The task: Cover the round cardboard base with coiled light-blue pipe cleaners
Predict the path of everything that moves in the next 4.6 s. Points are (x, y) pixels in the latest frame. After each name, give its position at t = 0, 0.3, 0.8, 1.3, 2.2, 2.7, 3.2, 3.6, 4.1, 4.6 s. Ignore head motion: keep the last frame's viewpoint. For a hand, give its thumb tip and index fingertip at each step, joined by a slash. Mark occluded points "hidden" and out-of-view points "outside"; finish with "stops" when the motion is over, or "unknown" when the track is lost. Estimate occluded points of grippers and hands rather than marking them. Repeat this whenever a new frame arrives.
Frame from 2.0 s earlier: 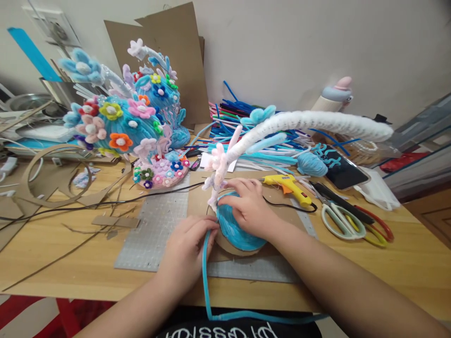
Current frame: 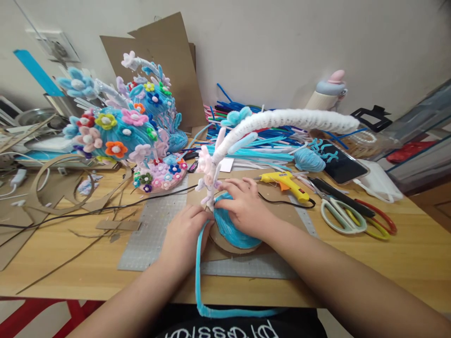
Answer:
long light-blue pipe cleaner: (199, 301) (200, 303) (197, 302) (198, 306) (192, 305) (229, 295) (256, 297) (231, 263) (231, 258) (221, 263)
left hand: (212, 220)/(215, 222) (212, 220)/(216, 221) (212, 221)/(215, 222) (212, 221)/(216, 221) (206, 218)/(211, 218) (212, 218)/(216, 215) (214, 216)/(217, 217) (207, 217)/(219, 213) (206, 213)/(204, 217) (194, 225)/(213, 219)
right hand: (230, 206)/(217, 209) (230, 207)/(217, 211) (229, 209)/(217, 216) (229, 208)/(217, 214) (217, 277)/(206, 255) (227, 309)/(219, 298) (258, 309)/(247, 287) (226, 273)/(211, 259) (230, 267)/(224, 265) (223, 270)/(215, 260)

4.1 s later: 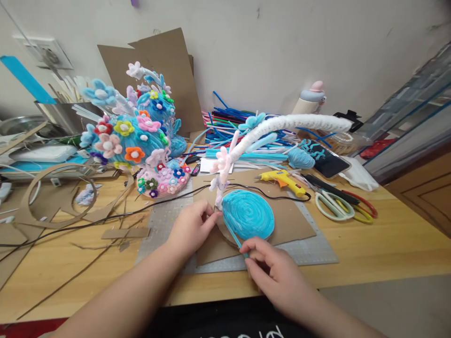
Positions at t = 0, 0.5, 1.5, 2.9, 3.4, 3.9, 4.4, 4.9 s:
long light-blue pipe cleaner: (245, 253) (237, 258) (259, 299) (259, 299) (253, 275) (268, 258) (262, 261) (270, 259)
left hand: (217, 213)/(215, 216) (206, 225)/(226, 217) (226, 238)/(222, 195) (207, 202)/(209, 198) (207, 198)/(200, 215) (225, 228)/(237, 223) (224, 229)/(236, 227) (226, 230)/(238, 228)
right hand: (246, 260)/(241, 259) (240, 264)/(231, 256) (238, 221)/(236, 219) (250, 235)/(245, 240) (250, 279)/(240, 252) (270, 261)/(258, 245) (268, 270)/(252, 261) (268, 261)/(257, 257)

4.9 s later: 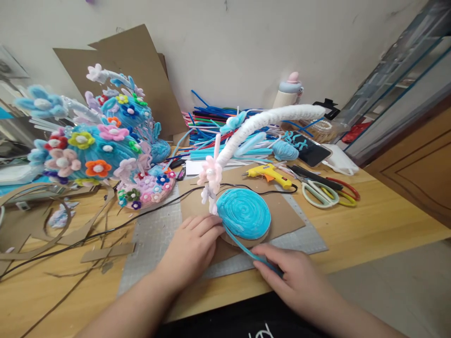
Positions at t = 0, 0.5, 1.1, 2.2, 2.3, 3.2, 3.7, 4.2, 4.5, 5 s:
long light-blue pipe cleaner: (261, 260) (261, 261) (260, 261) (242, 248) (242, 249) (250, 247) (252, 242) (261, 241) (273, 232) (279, 224)
left hand: (214, 236)/(227, 232) (211, 228)/(212, 222) (204, 227)/(206, 223) (223, 227)/(238, 227) (221, 226)/(237, 226) (231, 227)/(240, 227) (239, 232)/(242, 235) (242, 232)/(237, 238) stops
right hand: (259, 262)/(249, 259) (259, 263)/(250, 263) (258, 264)/(250, 265) (259, 264)/(242, 256) (258, 264)/(241, 257) (267, 255)/(249, 252) (271, 247)/(252, 246) (276, 240)/(260, 241) (276, 234)/(268, 236) (271, 227)/(270, 223)

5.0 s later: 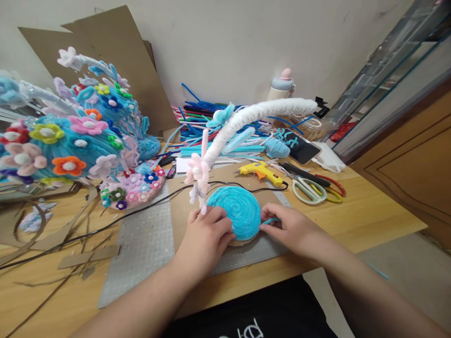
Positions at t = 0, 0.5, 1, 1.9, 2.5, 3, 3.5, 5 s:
round cardboard base with blue coil and white arched stem: (234, 214) (234, 215) (221, 225) (230, 222) (229, 222) (229, 222) (229, 221) (227, 215)
long light-blue pipe cleaner: (269, 222) (268, 220) (254, 243) (256, 246) (255, 246) (255, 247) (253, 246) (245, 240)
left hand: (232, 232)/(228, 236) (201, 230)/(214, 220) (191, 262)/(190, 232) (205, 257)/(214, 232) (213, 274)/(224, 248) (193, 235)/(204, 213) (165, 243)/(170, 222) (208, 247)/(210, 242)
right hand: (262, 225)/(261, 221) (260, 224)/(247, 202) (243, 244)/(239, 221) (241, 244)/(246, 228) (240, 243)/(247, 227) (241, 243)/(247, 227) (241, 243)/(246, 227) (234, 237)/(244, 224)

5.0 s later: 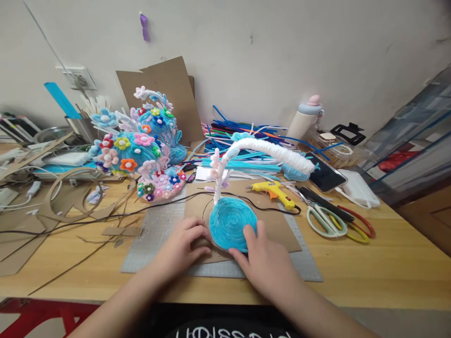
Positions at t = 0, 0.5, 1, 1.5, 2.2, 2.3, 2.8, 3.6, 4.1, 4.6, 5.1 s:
long light-blue pipe cleaner: (244, 252) hidden hidden hidden (231, 265) (239, 272) (230, 271) (229, 271) (227, 269) stops
left hand: (209, 248)/(212, 244) (211, 236)/(207, 243) (219, 253)/(219, 260) (189, 223)/(187, 229) (198, 225)/(190, 230) (206, 227)/(197, 232) (214, 221)/(213, 224) (211, 227)/(208, 230) stops
right hand: (234, 245)/(246, 237) (233, 245)/(244, 234) (234, 246)/(245, 236) (233, 245)/(245, 236) (230, 242)/(243, 235) (239, 230)/(247, 229) (241, 198)/(237, 200) (245, 195)/(238, 195) (247, 198)/(244, 199) (238, 205)/(234, 201) (229, 198)/(220, 194)

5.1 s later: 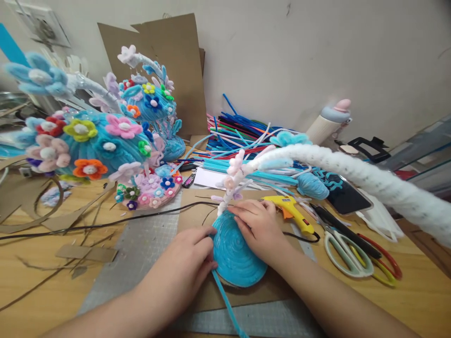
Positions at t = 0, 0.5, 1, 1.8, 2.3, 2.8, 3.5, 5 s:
left hand: (213, 260)/(213, 265) (214, 261)/(211, 264) (214, 261)/(211, 263) (214, 261)/(213, 260) (213, 261)/(212, 262) (213, 260)/(210, 265) (213, 238)/(210, 244) (203, 211)/(202, 216)
right hand: (238, 217)/(227, 210) (241, 218)/(227, 211) (237, 223)/(226, 216) (234, 223)/(224, 218) (235, 225)/(225, 219) (249, 223)/(239, 216) (246, 227)/(232, 218) (271, 212)/(264, 205)

